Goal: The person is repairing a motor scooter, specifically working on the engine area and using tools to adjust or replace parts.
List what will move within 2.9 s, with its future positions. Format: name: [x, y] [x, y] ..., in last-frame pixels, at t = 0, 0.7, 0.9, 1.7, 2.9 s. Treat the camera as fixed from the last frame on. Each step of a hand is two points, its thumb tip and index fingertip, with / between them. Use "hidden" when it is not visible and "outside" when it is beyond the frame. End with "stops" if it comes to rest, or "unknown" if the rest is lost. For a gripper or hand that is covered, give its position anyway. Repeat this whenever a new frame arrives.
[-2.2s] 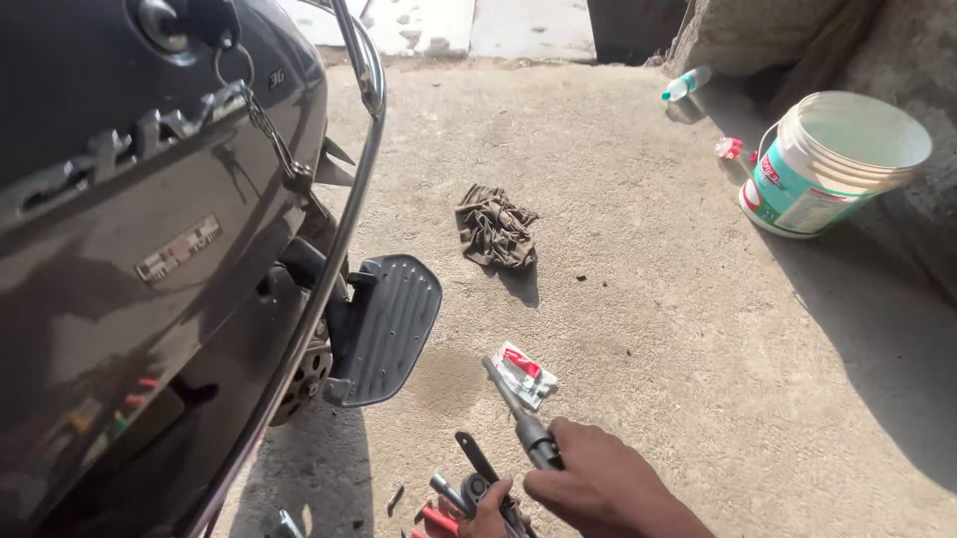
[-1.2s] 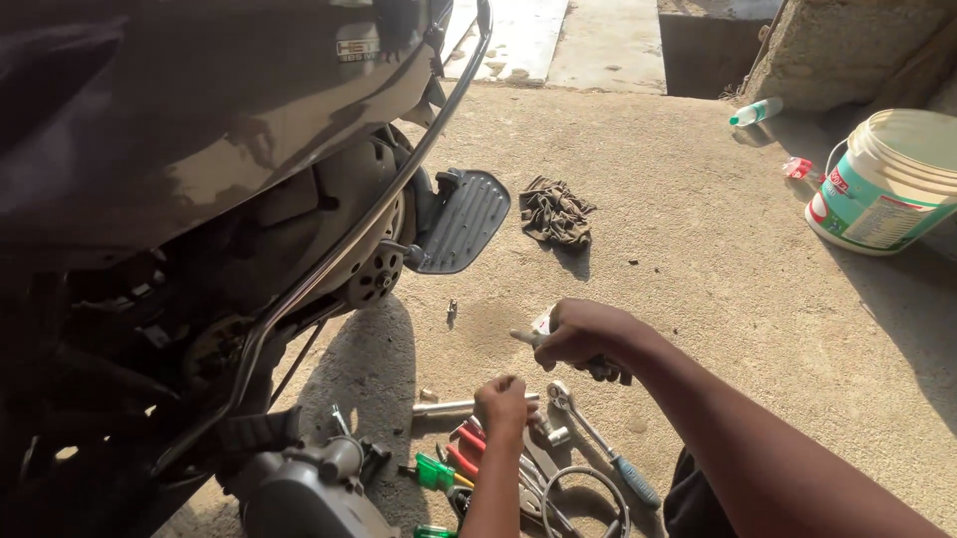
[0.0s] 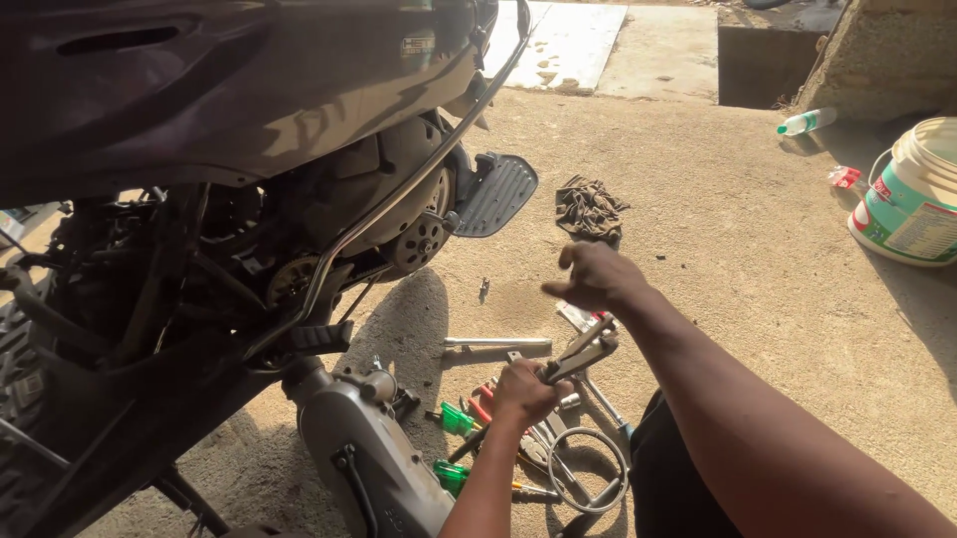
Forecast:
Y-shaped clutch holder tool: [553, 371] [522, 344] [529, 322] [543, 353] [544, 392]
left hand: [571, 388]/[555, 397] [497, 320]/[521, 321] [498, 312]/[538, 310] [451, 342]/[466, 345] [513, 397]/[517, 403]
right hand: [544, 306]/[564, 281] [562, 360]/[548, 347] [531, 336]/[544, 346] [545, 359]/[580, 363] [561, 405]/[566, 401]

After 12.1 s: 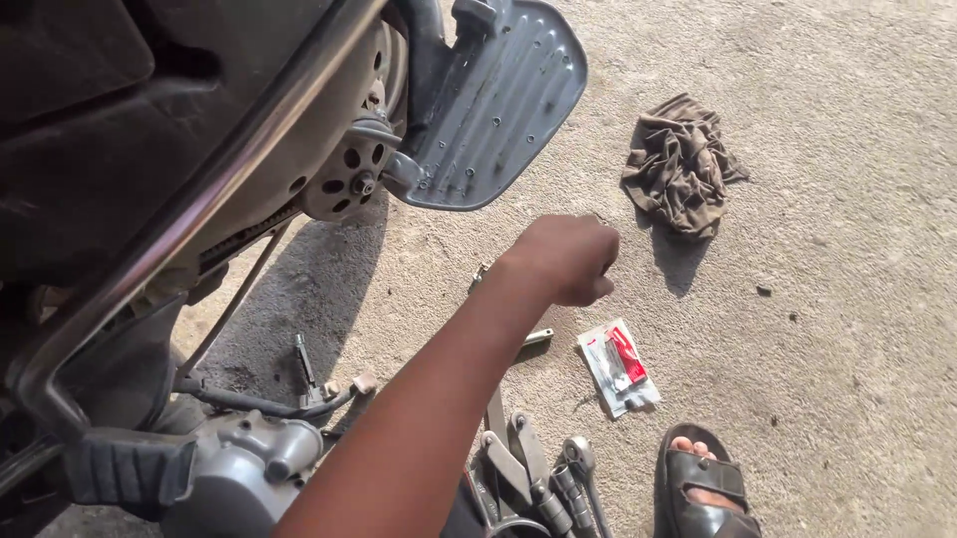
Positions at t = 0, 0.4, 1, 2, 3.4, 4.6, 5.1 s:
left hand: [607, 291]/[589, 282] [525, 334]/[510, 316] [496, 537]/[474, 508] outside [489, 531]/[480, 535] [468, 498]/[454, 484] [496, 444]/[482, 436]

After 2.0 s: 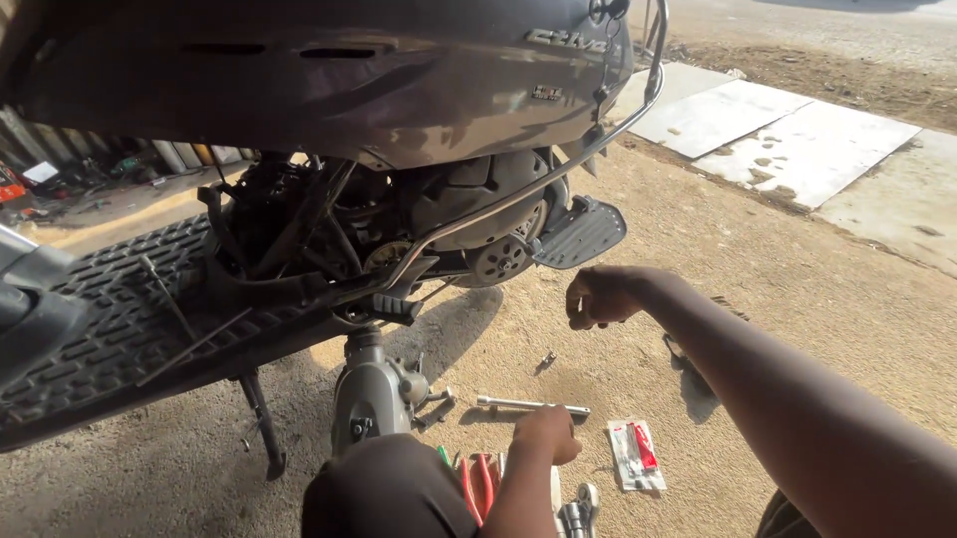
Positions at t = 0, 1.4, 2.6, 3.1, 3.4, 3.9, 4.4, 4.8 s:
Y-shaped clutch holder tool: [554, 507] [554, 507] [554, 507] [548, 483] [544, 468] [537, 443] [521, 429] [515, 426]
left hand: [567, 450]/[563, 441] [521, 461]/[514, 464] [515, 434]/[507, 430] [540, 405]/[533, 404] [511, 373]/[508, 381] [505, 356]/[512, 381] [500, 350]/[500, 365] [497, 346]/[496, 364]
right hand: [576, 331]/[577, 324] [576, 329]/[570, 324] [565, 530]/[580, 520] unknown

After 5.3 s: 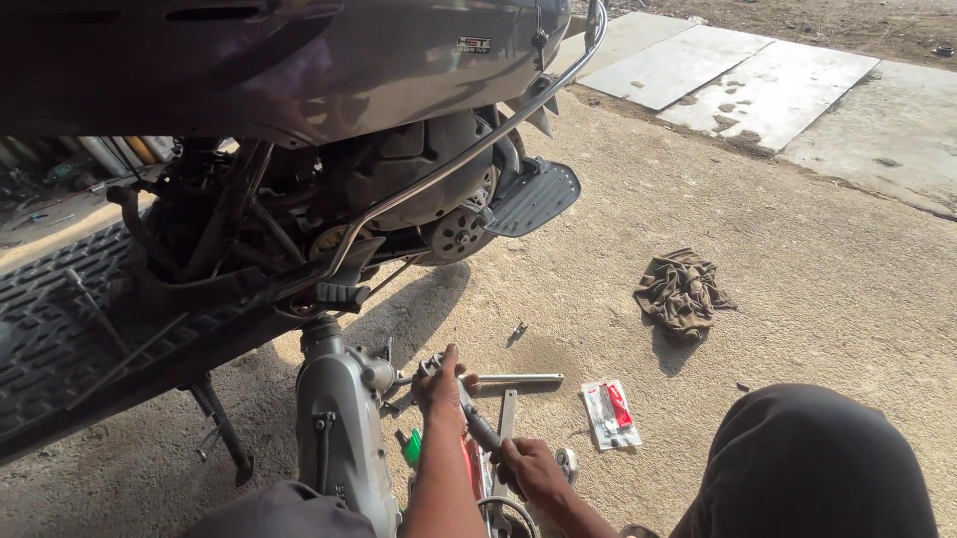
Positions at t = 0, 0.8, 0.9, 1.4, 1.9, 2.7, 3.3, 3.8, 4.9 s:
Y-shaped clutch holder tool: [483, 430] [483, 428] [484, 428] [481, 427] [479, 427] [499, 422] [490, 423] [499, 418] [525, 264]
left hand: [452, 345]/[453, 361] [445, 341]/[457, 365] [447, 341]/[457, 364] [446, 340]/[453, 362] [438, 341]/[448, 363] [501, 356]/[464, 359] [477, 372]/[447, 371] [472, 374]/[447, 358] [476, 258]/[478, 259]
right hand: [504, 441]/[493, 462] [499, 440]/[493, 448] [499, 435]/[495, 450] [492, 445]/[491, 460] [493, 455]/[498, 462] [509, 430]/[502, 405] [498, 430]/[496, 417] [497, 428]/[506, 437] [532, 262]/[532, 250]

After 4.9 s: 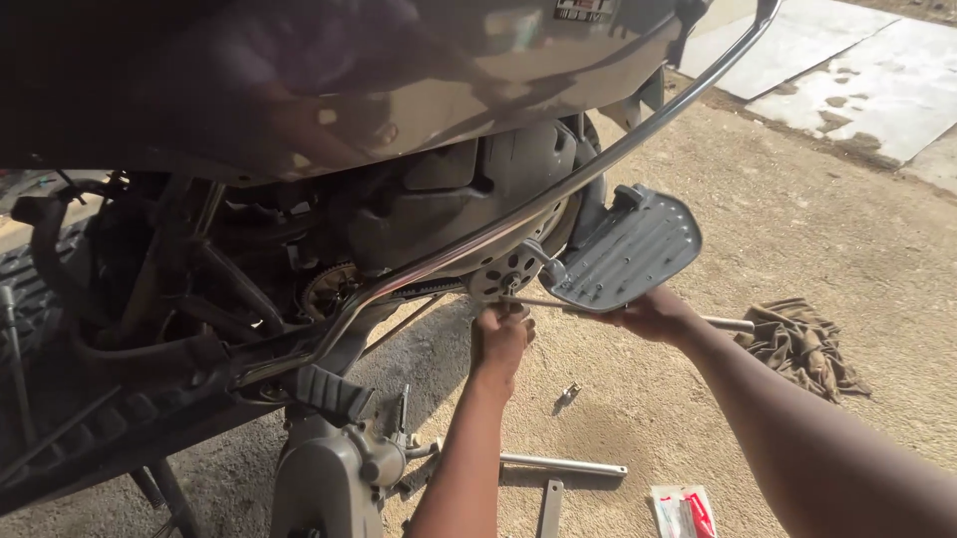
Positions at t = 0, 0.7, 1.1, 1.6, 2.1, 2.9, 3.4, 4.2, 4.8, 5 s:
Y-shaped clutch holder tool: [576, 306] [554, 276] [557, 300] [536, 286] stops
chrome socket: hidden hidden hidden hidden [595, 442] [539, 494] [508, 286] [503, 274] [501, 347] [499, 375]
left hand: [521, 312]/[522, 308] [530, 265]/[525, 292] [544, 266]/[528, 308] [539, 353]/[543, 364] [529, 438]/[527, 440] [485, 490]/[484, 487] [484, 453]/[488, 464] [503, 437]/[508, 447] [460, 375]/[474, 375] [489, 388]/[493, 378]
right hand: [591, 317]/[590, 297] [572, 290]/[575, 280] [560, 306]/[568, 292] [627, 340]/[633, 347] [590, 449]/[579, 445] [552, 476]/[544, 480] [504, 286]/[509, 283] [512, 274]/[506, 275] [502, 354]/[502, 318] [501, 388]/[498, 337]

